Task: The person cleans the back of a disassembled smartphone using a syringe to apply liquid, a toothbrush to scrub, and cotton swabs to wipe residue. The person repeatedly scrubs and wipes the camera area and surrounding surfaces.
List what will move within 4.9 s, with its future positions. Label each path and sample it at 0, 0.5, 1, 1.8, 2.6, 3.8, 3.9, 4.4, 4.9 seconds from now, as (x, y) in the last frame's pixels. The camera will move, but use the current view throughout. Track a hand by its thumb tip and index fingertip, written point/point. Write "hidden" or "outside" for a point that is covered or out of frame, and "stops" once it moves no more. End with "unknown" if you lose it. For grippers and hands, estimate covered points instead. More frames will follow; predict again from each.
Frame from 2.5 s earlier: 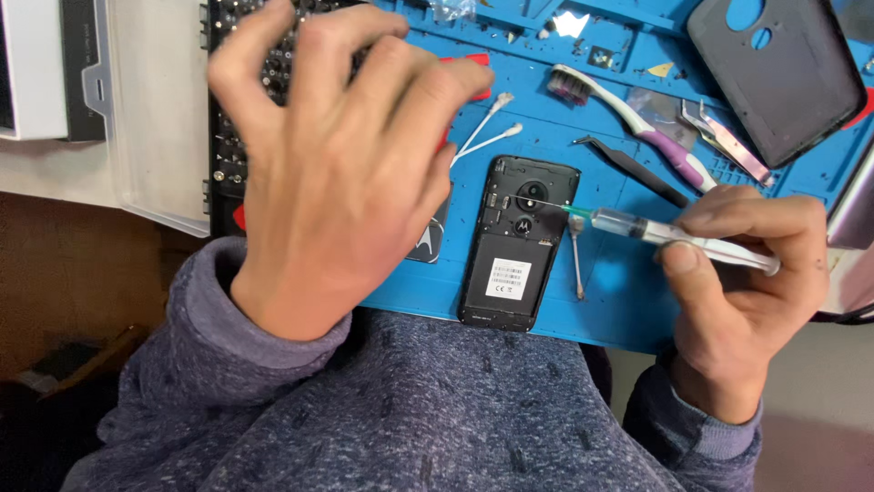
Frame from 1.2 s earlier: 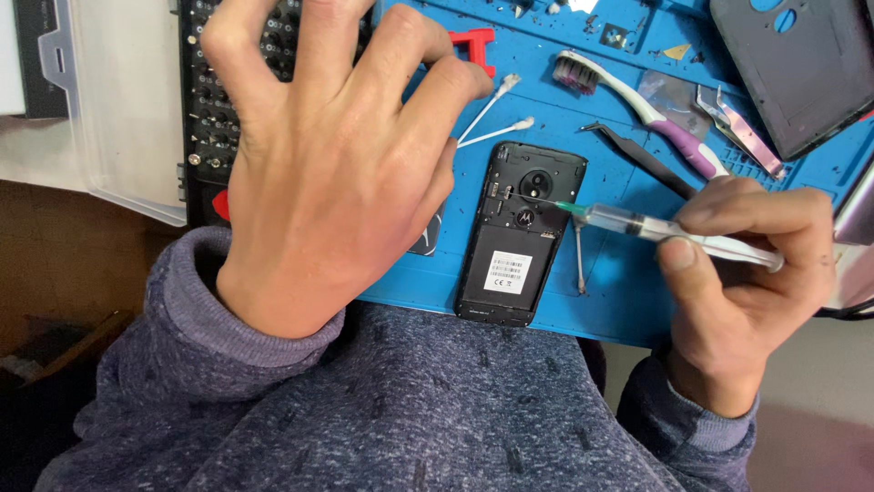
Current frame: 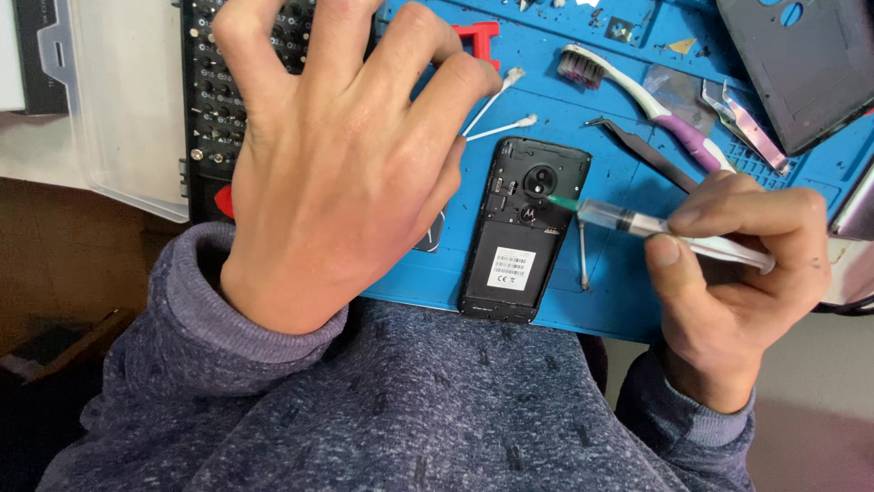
clear syringe with green needle hub: (645, 225) (643, 225) (645, 221) (634, 191) stops
purple and white toothbrush: (662, 116) (662, 116) (662, 116) (662, 116) (645, 209) (616, 218) (606, 213) (610, 208) (621, 205)
left hand: (438, 50)/(458, 85) (424, 62)/(454, 88) (419, 71)/(459, 83) (456, 128)/(476, 81) (480, 214)/(468, 145) (479, 226)/(477, 141) stops
right hand: (661, 236)/(699, 221) (658, 237)/(699, 226) (664, 235)/(699, 221) (723, 162)/(744, 153) (686, 224)/(704, 207) (642, 239)/(653, 221) (627, 233)/(638, 211) (637, 224)/(645, 209) (639, 223)/(655, 209)

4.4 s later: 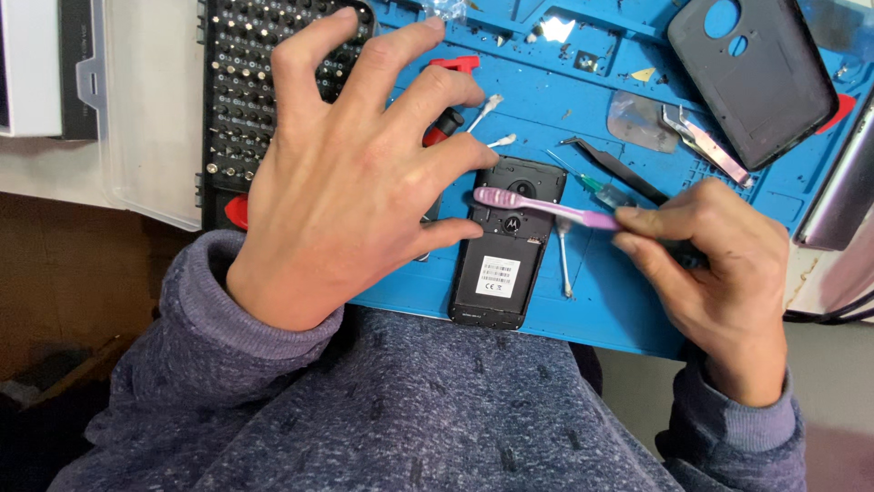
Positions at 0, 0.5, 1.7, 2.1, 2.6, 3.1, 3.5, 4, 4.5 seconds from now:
purple and white toothbrush: (595, 220) (605, 217) (603, 228) (607, 227) (591, 242) (611, 233) (691, 217) (642, 176) (642, 176)
right hand: (621, 234)/(628, 221) (622, 233)/(637, 220) (621, 247)/(634, 233) (621, 244)/(635, 231) (604, 262)/(610, 243) (622, 247)/(637, 242) (699, 229)/(709, 219) (648, 235)/(680, 239) (559, 264)/(597, 270)

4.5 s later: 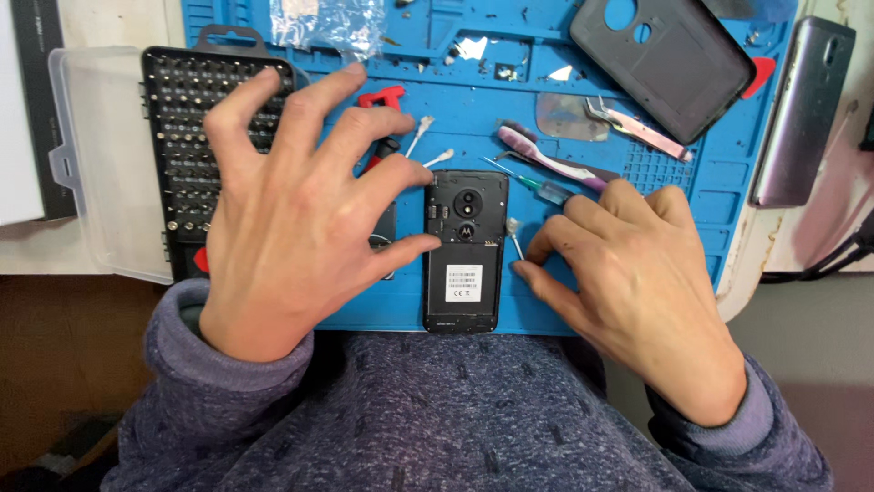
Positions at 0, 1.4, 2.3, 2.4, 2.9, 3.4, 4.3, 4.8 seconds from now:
white cotton swab: (433, 161) (475, 250) (507, 237) (504, 241) (512, 246) (510, 215) (488, 220) (488, 218)
left hand: (436, 242)/(405, 180) (477, 256)/(459, 261) (495, 260)/(465, 226) (486, 261)/(463, 237) (484, 249)/(456, 238) (429, 209)/(390, 175) (428, 243)/(406, 188) (427, 250)/(406, 188)
right hand: (517, 263)/(554, 263) (490, 259)/(498, 252) (505, 246)/(519, 238) (500, 251)/(522, 250) (498, 253)/(501, 237) (510, 214)/(514, 212) (486, 217)/(494, 216) (491, 214)/(495, 214)

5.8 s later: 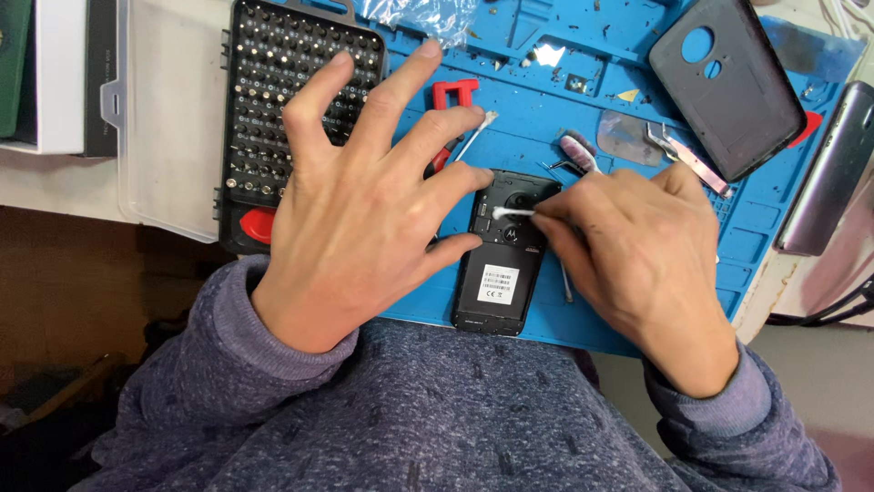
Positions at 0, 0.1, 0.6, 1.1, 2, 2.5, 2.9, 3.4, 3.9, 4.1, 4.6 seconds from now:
purple and white toothbrush: (590, 164) (590, 164) (590, 164) (590, 164) (590, 164) (590, 164) (590, 164) (590, 164) (652, 207) (643, 201) (609, 237)
white cotton swab: (535, 212) (533, 218) (536, 217) (535, 215) (520, 221) (528, 218) (540, 222) (526, 227) (525, 224) (507, 218) (485, 227)
left hand: (474, 241)/(471, 180) (474, 242)/(472, 178) (473, 242)/(470, 181) (473, 246)/(470, 179) (474, 245)/(470, 181) (470, 249)/(470, 181) (475, 248)/(471, 181) (508, 233)/(510, 201) (505, 195)/(488, 218) (492, 193)/(484, 211) (510, 206)/(469, 221)
right hand: (543, 206)/(553, 215) (537, 214)/(550, 222) (542, 212)/(552, 221) (543, 215)/(552, 216) (523, 219)/(531, 219) (523, 219)/(533, 217) (543, 222)/(548, 223) (519, 226)/(552, 237) (624, 208)/(653, 189) (638, 206)/(654, 191) (621, 242)/(604, 228)

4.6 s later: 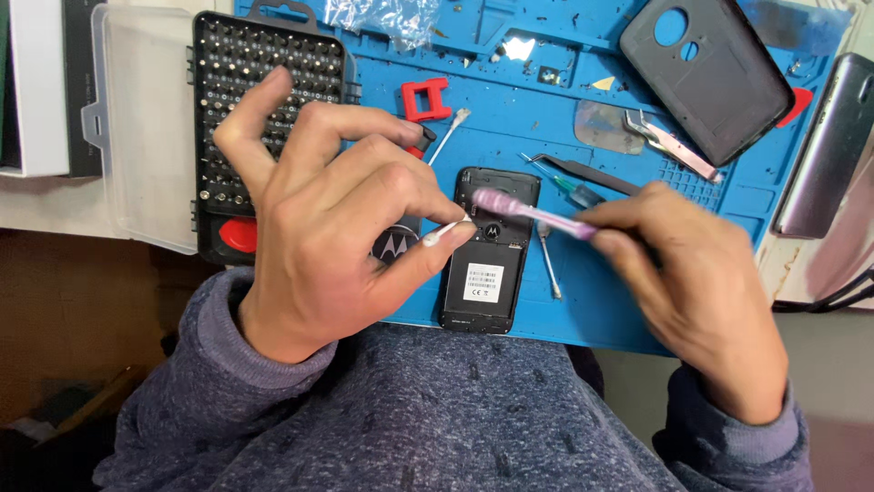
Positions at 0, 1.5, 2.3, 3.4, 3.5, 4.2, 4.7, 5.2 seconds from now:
clear syringe with green needle hub: (589, 200) (589, 200) (589, 200) (589, 200) (589, 200) (679, 230) (599, 258) (582, 261)
purple and white toothbrush: (583, 231) (571, 226) (578, 229) (655, 191) (647, 190) (635, 200) stops
white cotton swab: (448, 227) (446, 218) (449, 213) (447, 205) (445, 203) (439, 204) (444, 208) (446, 209)
left hand: (472, 204)/(433, 222) (475, 200)/(429, 212) stops
right hand: (601, 236)/(585, 222) (575, 234)/(573, 211) (586, 236)/(578, 217) (652, 192)/(667, 197) (655, 190)/(670, 201) (651, 227)/(680, 212) (612, 272)/(636, 259) (599, 269)/(616, 262)

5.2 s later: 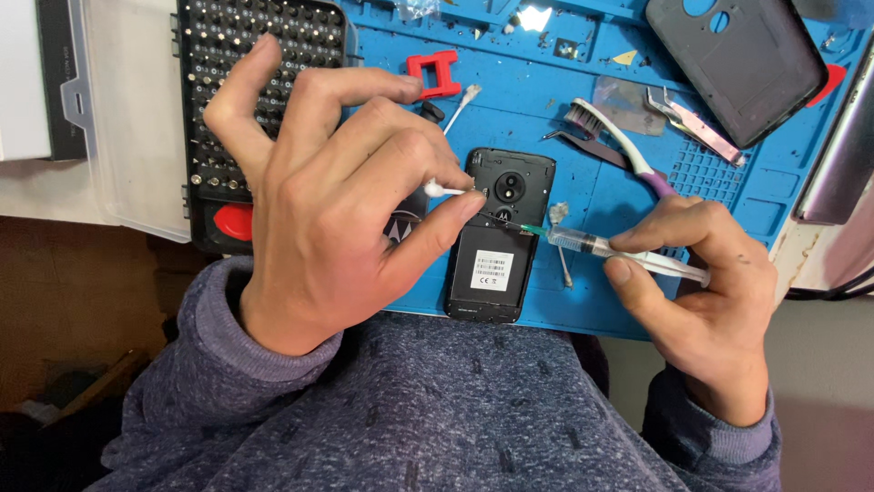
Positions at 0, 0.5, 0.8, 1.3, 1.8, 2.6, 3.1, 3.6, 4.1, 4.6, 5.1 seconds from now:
clear syringe with green needle hub: (601, 247) (607, 244) (601, 242) (600, 245) (599, 249) (609, 216) stops
purple and white toothbrush: (657, 183) (657, 183) (657, 183) (657, 183) (657, 183) (656, 187) (589, 246) (579, 248) (578, 246) (587, 236) (579, 243)
right hand: (612, 254)/(631, 247) (620, 253)/(643, 245) (613, 250)/(634, 244) (614, 252)/(636, 246) (612, 256)/(632, 253) (657, 190)/(685, 185) (612, 264)/(618, 247) (599, 267)/(605, 254) (599, 264)/(606, 256) (603, 252)/(621, 251) (595, 266)/(614, 262)

